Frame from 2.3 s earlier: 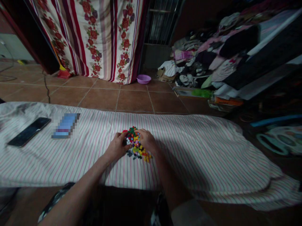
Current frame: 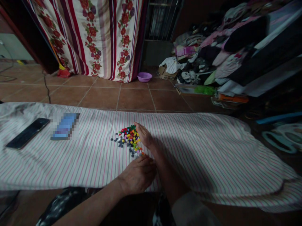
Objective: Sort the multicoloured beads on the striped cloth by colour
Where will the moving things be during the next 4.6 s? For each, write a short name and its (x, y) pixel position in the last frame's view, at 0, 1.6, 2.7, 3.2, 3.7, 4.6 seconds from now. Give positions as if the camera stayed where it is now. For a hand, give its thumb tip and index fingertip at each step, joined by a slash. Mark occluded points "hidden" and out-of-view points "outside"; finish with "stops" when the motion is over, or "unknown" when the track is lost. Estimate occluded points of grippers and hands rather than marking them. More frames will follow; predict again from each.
pile of multicoloured beads: (130, 139) (130, 139) (128, 140) (124, 138) (122, 136) (124, 140)
left hand: (154, 178)/(155, 177) (120, 139)/(124, 129) (119, 136)/(122, 128) (145, 167)/(151, 154) (141, 153)/(143, 143) (132, 188)/(150, 187)

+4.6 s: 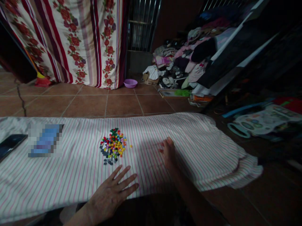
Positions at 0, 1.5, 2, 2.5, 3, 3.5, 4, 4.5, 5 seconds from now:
left hand: (123, 191)/(140, 185) (139, 198)/(149, 183) (127, 187)/(135, 172) (98, 161)/(90, 147) (88, 160)/(84, 147) (106, 137)/(110, 132) (121, 134)/(122, 133) (111, 143)/(115, 140) (106, 164)/(112, 150)

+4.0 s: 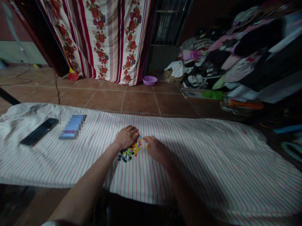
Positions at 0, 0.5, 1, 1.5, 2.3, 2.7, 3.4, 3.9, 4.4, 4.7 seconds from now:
pink bead: hidden hidden hidden hidden (138, 141) (151, 132) (161, 129) (160, 131) (160, 132) (160, 129)
left hand: (137, 134)/(138, 132) (127, 141)/(130, 138) (120, 162)/(127, 149) (122, 156)/(130, 147) (120, 150)/(130, 142) (125, 147)/(132, 143) (131, 146)/(138, 141) (119, 134)/(122, 132) (105, 140)/(107, 137) (108, 140)/(107, 137)
right hand: (149, 145)/(142, 140) (145, 144)/(138, 141) (146, 146)/(142, 145) (141, 145)/(137, 144) (139, 144)/(137, 144) (152, 136)/(150, 134) (163, 133)/(159, 130) (161, 135)/(157, 132) (161, 135)/(157, 133) (161, 133)/(157, 130)

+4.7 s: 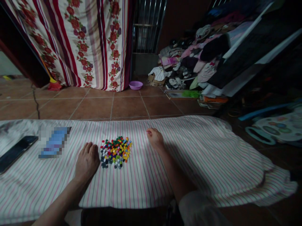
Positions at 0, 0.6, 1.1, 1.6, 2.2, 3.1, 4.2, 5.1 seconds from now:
light green bead: hidden hidden hidden hidden hidden hidden (119, 140) (158, 128)
right hand: (149, 134)/(145, 132) (147, 131)/(144, 129) (148, 131)/(144, 128) (140, 134)/(140, 135) (130, 145)/(127, 142) (128, 144)/(125, 144) (123, 143)/(119, 143) (159, 128)/(158, 128)

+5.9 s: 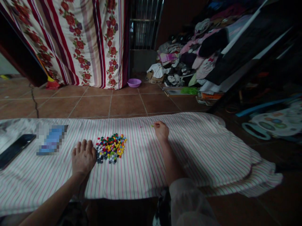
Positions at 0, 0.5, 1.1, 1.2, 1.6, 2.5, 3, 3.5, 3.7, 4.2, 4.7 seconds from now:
orange bead: hidden hidden hidden hidden hidden (136, 126) (162, 124) stops
right hand: (155, 125)/(154, 125) (136, 126)/(138, 130) (114, 147)/(111, 148) (113, 147)/(112, 148) (114, 147)/(112, 147) (137, 127)/(133, 126) (163, 126)/(160, 123) (165, 127)/(163, 125) (166, 127)/(164, 124) (167, 128)/(163, 125) (166, 125)/(163, 122)

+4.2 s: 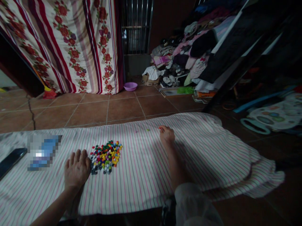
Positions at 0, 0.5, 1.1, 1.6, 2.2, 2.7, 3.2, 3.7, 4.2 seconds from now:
yellow bead: hidden hidden hidden hidden hidden hidden (115, 150) (137, 139) (137, 139)
right hand: (163, 131)/(159, 128) (162, 128)/(159, 125) (118, 149)/(113, 151) (116, 151)/(112, 152) (116, 152)/(113, 151) (116, 154)/(112, 151) (117, 153)/(114, 153) (139, 140)/(137, 139) (139, 141)/(138, 141)

